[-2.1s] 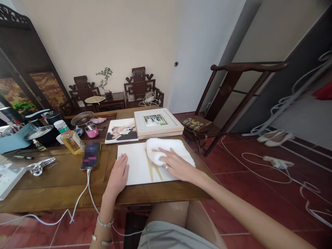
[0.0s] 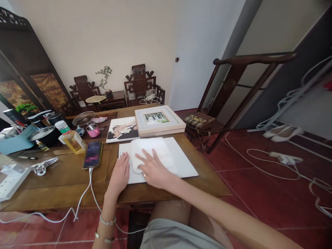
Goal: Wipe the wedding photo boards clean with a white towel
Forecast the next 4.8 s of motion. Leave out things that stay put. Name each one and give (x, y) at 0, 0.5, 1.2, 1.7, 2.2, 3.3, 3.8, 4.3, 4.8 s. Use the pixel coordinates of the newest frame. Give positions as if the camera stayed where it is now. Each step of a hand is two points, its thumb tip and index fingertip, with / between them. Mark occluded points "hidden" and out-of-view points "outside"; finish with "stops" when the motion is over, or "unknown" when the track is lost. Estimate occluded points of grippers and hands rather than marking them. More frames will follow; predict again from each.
white towel: (151, 153) (148, 153) (155, 171) (147, 159) (159, 165) (174, 140) (187, 164) (175, 150) (178, 154)
left hand: (129, 164)/(131, 155) (129, 164)/(131, 155) (129, 164)/(132, 155) (123, 155)/(126, 152) (132, 162)/(132, 154) (131, 165)/(133, 156) stops
right hand: (145, 173)/(139, 171) (142, 171)/(136, 169) (153, 198)/(145, 197) (133, 178)/(128, 173) (150, 184)/(144, 182) (172, 146)/(166, 148) (189, 185)/(185, 191) (175, 167)/(169, 169) (170, 175)/(175, 176)

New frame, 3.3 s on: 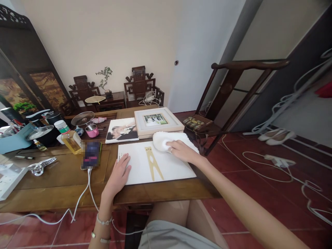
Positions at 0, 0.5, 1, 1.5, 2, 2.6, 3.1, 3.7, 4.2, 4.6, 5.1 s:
white towel: (173, 142) (185, 165) (174, 151) (177, 155) (178, 158) (169, 143) (185, 165) (161, 146) (165, 167) (154, 147) (160, 167)
right hand: (171, 148)/(164, 149) (187, 186)/(183, 192) (174, 168)/(167, 170) (169, 176)/(173, 177) (176, 178)/(175, 182) (165, 155)/(163, 157) (184, 185)/(184, 191) (151, 158)/(149, 159) (168, 191)/(161, 194) (150, 162)/(143, 159) (156, 189)/(148, 187)

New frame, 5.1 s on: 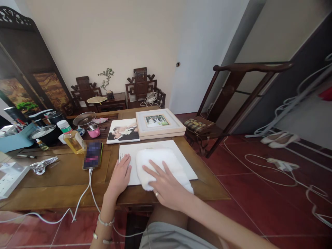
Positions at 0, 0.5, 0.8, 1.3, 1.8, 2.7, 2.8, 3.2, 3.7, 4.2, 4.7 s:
white towel: (161, 168) (152, 154) (154, 174) (148, 149) (157, 171) (157, 165) (153, 154) (133, 145) (172, 143) (185, 167) (172, 147)
right hand: (157, 190)/(149, 188) (145, 174)/(138, 171) (148, 202)/(141, 196) (140, 164)/(134, 161) (152, 195)/(144, 192) (150, 183)/(143, 180) (147, 169)/(142, 168) (128, 153)/(125, 155) (168, 149)/(163, 151) (192, 190)/(186, 196) (171, 160)/(167, 164)

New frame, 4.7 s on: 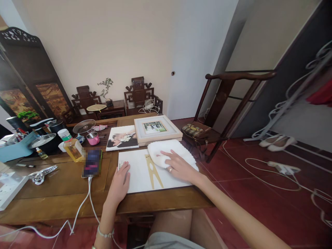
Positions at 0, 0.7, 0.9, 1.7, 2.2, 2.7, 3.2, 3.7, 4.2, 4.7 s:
white towel: (170, 154) (169, 151) (169, 151) (167, 152) (169, 178) (155, 156) (161, 181) (151, 157) (157, 185) (147, 157)
right hand: (170, 167)/(166, 170) (172, 163)/(166, 164) (170, 162)/(164, 163) (166, 161)/(159, 163) (174, 206)/(168, 211) (151, 171)/(145, 171) (160, 209)/(153, 208) (143, 173)/(139, 171) (150, 217)/(144, 211) (139, 174)/(135, 171)

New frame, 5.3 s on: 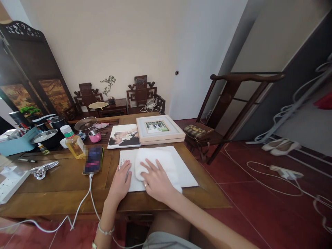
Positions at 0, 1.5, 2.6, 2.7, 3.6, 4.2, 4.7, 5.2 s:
white towel: (156, 165) (152, 149) (186, 164) (171, 170) (181, 187) (179, 152) (177, 161) (178, 167)
large wedding photo board with white back: (156, 169) (155, 169) (154, 169) (148, 172) (145, 172) (120, 182) (120, 191) (122, 191)
left hand: (131, 172)/(133, 164) (131, 172)/(133, 164) (117, 162)/(114, 157) (111, 166)/(107, 158) (120, 197)/(118, 186) (96, 217)/(92, 200) (102, 220)/(99, 207) (106, 219)/(101, 208)
right hand: (145, 181)/(141, 178) (152, 153)/(149, 157) (185, 175)/(185, 181) (167, 192)/(169, 192) (163, 158)/(162, 155) (185, 160)/(191, 162) (192, 175)/(177, 175) (138, 142)/(137, 142)

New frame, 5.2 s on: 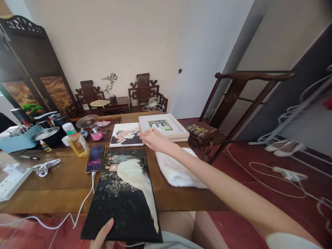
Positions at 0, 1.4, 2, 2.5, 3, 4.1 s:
large wedding photo board with white back: (124, 190) (122, 152) (120, 149) (119, 146) (122, 144) (125, 144)
small white wedding photo board: (126, 134) (120, 129) (122, 133) (124, 133) hidden (125, 132)
left hand: (109, 218)/(104, 207) (121, 168)/(115, 166) (122, 153)/(117, 150) (125, 143)/(121, 142) (123, 140)/(123, 139) (124, 139)/(123, 139)
right hand: (141, 141)/(140, 141) (127, 131)/(128, 130) (128, 142)/(126, 138) (130, 144)/(129, 140) unknown

